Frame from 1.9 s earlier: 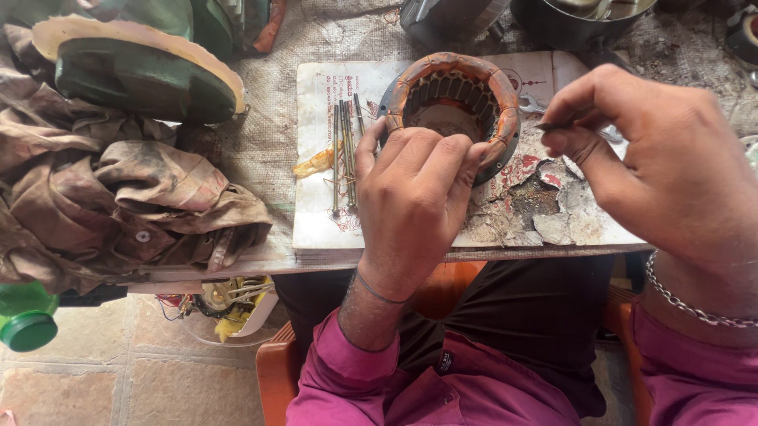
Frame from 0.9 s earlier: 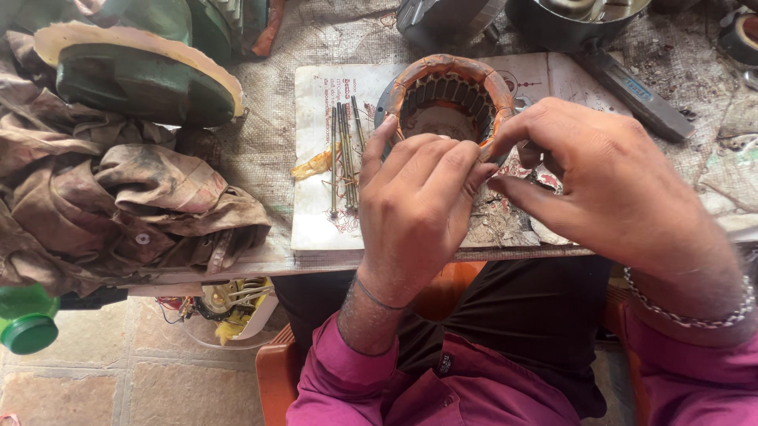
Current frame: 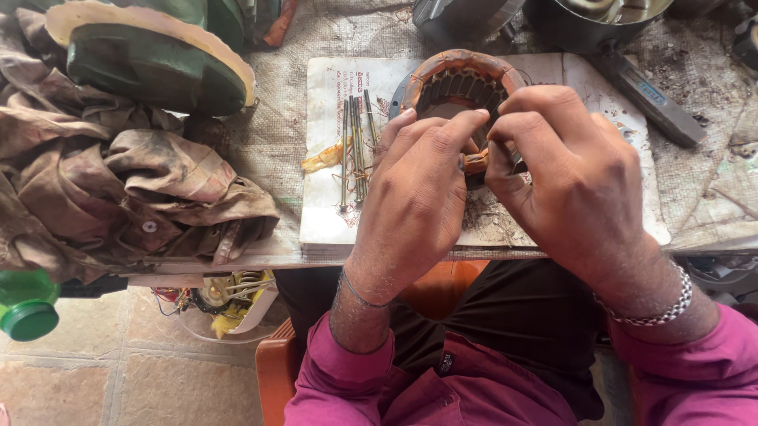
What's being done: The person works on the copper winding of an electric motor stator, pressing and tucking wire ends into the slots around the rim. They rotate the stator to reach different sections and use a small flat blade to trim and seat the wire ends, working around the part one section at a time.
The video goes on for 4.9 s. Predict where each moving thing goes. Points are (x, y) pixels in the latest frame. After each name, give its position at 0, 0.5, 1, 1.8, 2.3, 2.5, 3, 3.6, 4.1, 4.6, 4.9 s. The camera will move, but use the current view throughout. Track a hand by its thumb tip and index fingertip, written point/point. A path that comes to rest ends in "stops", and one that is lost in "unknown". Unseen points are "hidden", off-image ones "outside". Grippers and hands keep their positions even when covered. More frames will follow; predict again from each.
small flat blade: (513, 155) (511, 173) (513, 171) hidden hidden hidden hidden hidden hidden hidden hidden
left hand: (456, 171)/(474, 120) (461, 166)/(473, 118) (455, 167)/(466, 126) (476, 153)/(481, 140) (478, 154)/(482, 142) (478, 154)/(482, 142) (477, 155)/(481, 143) (476, 143)/(479, 138) (472, 140)/(477, 134) (475, 147)/(481, 139) (471, 148)/(477, 144)
right hand: (489, 146)/(504, 131) (496, 147)/(495, 132) (490, 140)/(487, 124) (492, 189)/(492, 172) (496, 195)/(488, 175) (495, 195)/(487, 179) (498, 199)/(490, 177) (492, 192)/(492, 176) (486, 188)/(486, 176) (495, 195)/(487, 177) (492, 187)/(485, 178)

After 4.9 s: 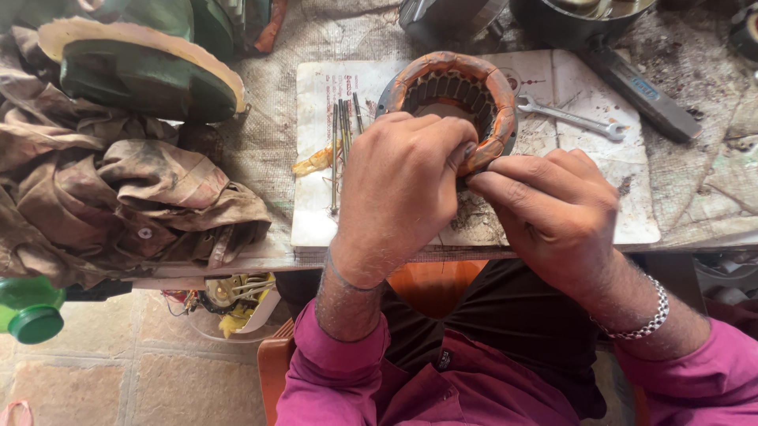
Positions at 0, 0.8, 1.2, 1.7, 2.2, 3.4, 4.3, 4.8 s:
small flat blade: hidden hidden hidden (547, 163) (511, 174) (501, 174) (523, 171) (479, 186)
right hand: (484, 186)/(476, 177) (496, 188)/(479, 178) (532, 178)/(570, 139) (553, 180)/(526, 153) (522, 191)/(517, 168) (507, 177)/(514, 167) (498, 173)/(507, 163) (504, 173)/(494, 175)

